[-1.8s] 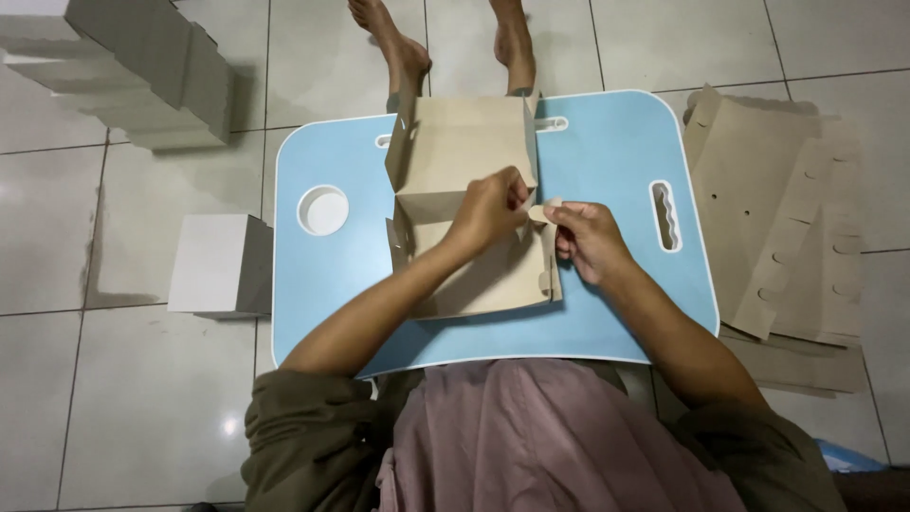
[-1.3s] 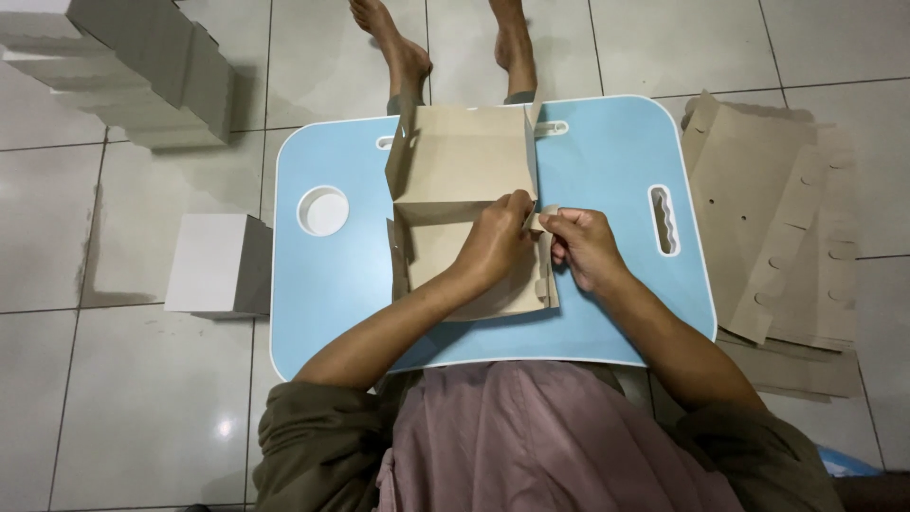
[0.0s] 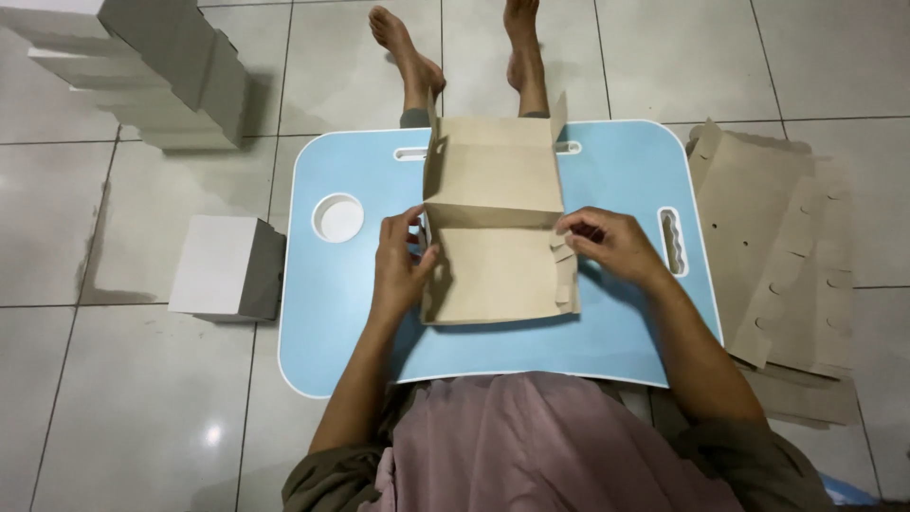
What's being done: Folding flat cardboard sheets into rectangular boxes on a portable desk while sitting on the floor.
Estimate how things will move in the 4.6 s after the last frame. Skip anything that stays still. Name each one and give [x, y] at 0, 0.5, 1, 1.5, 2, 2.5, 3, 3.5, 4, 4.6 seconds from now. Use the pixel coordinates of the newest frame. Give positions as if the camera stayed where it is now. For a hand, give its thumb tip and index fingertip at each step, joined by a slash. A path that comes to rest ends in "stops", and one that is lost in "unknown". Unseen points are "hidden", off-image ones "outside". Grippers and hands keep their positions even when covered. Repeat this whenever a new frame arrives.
foldable cardboard box: [498, 220] [506, 214] [512, 219] [515, 220] [518, 221] [521, 224] [520, 228] [508, 229] [523, 226] [510, 204]
left hand: [434, 247]/[421, 203] [440, 251]/[426, 210] [441, 252]/[435, 219] [449, 244]/[432, 217] [452, 245]/[433, 219] [453, 249]/[443, 222] [460, 248]/[450, 216] [451, 201]/[423, 175] [442, 185]/[423, 177] [442, 191]/[432, 189]
right hand: [568, 242]/[560, 225] [462, 220]/[449, 195] [455, 232]/[447, 225] [468, 240]/[452, 206] [465, 244]/[461, 208] [467, 247]/[460, 236] [456, 247]/[452, 249] [454, 258]/[449, 253] [604, 153]/[610, 142] [554, 189]/[599, 144]

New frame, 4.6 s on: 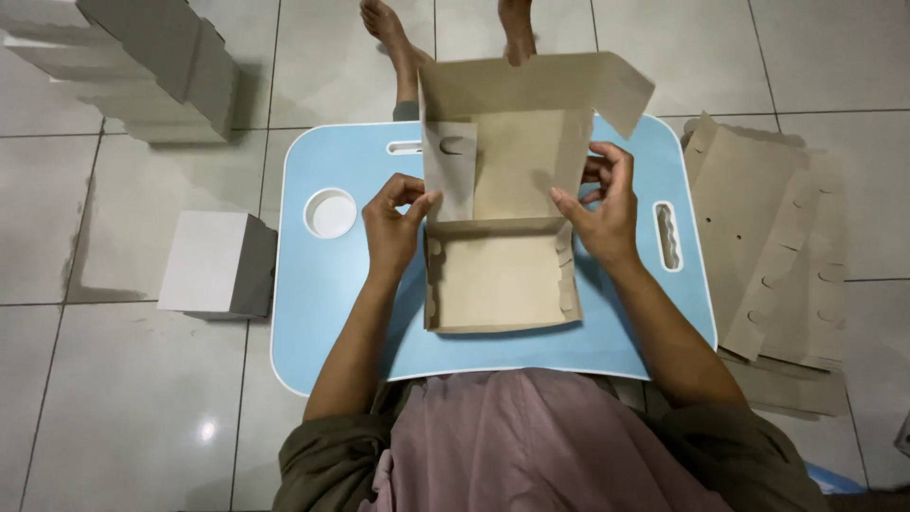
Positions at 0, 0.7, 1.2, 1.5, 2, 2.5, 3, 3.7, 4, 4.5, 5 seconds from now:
foldable cardboard box: [508, 206] [460, 239] [464, 238] [463, 232] [463, 234] [469, 228] [474, 225] [468, 234] [472, 215] [491, 230] [512, 227]
left hand: [440, 193]/[429, 191] [593, 254]/[582, 204] [537, 212]/[549, 204] [543, 228]/[550, 222] [546, 240]/[553, 240] [550, 241]/[556, 240] [558, 246]/[560, 234] [409, 243]/[328, 193] [423, 235]/[362, 166] [437, 261]/[441, 210] [433, 229]/[436, 211]
right hand: [552, 191]/[597, 145] [534, 244]/[562, 214] [581, 234]/[585, 217] [579, 228]/[573, 222] [569, 233]/[572, 231] [563, 239]/[568, 243] [558, 245]/[569, 235] [534, 223]/[545, 192] [537, 219]/[536, 203] [479, 205]/[492, 209] [486, 207]/[485, 196]

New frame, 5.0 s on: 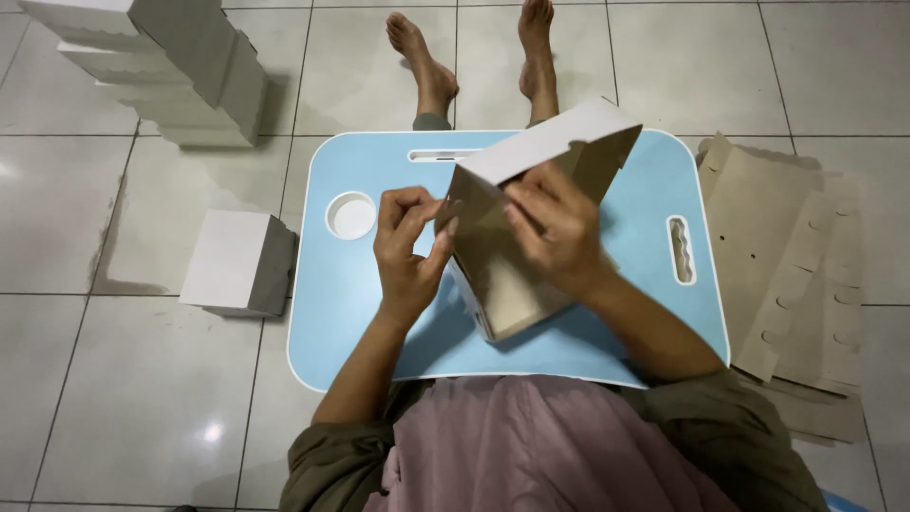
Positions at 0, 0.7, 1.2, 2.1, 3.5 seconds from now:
foldable cardboard box: [529, 220] [537, 222] [550, 217] [524, 236] [514, 266]
left hand: [452, 220]/[455, 203] [469, 215]/[467, 209] [470, 223]/[462, 208] [432, 217]/[435, 162] [418, 229]/[433, 189]
right hand: [504, 199]/[503, 190] [481, 230]/[490, 214] [487, 230]/[492, 220] [598, 247]/[593, 235] [611, 246]/[597, 211]

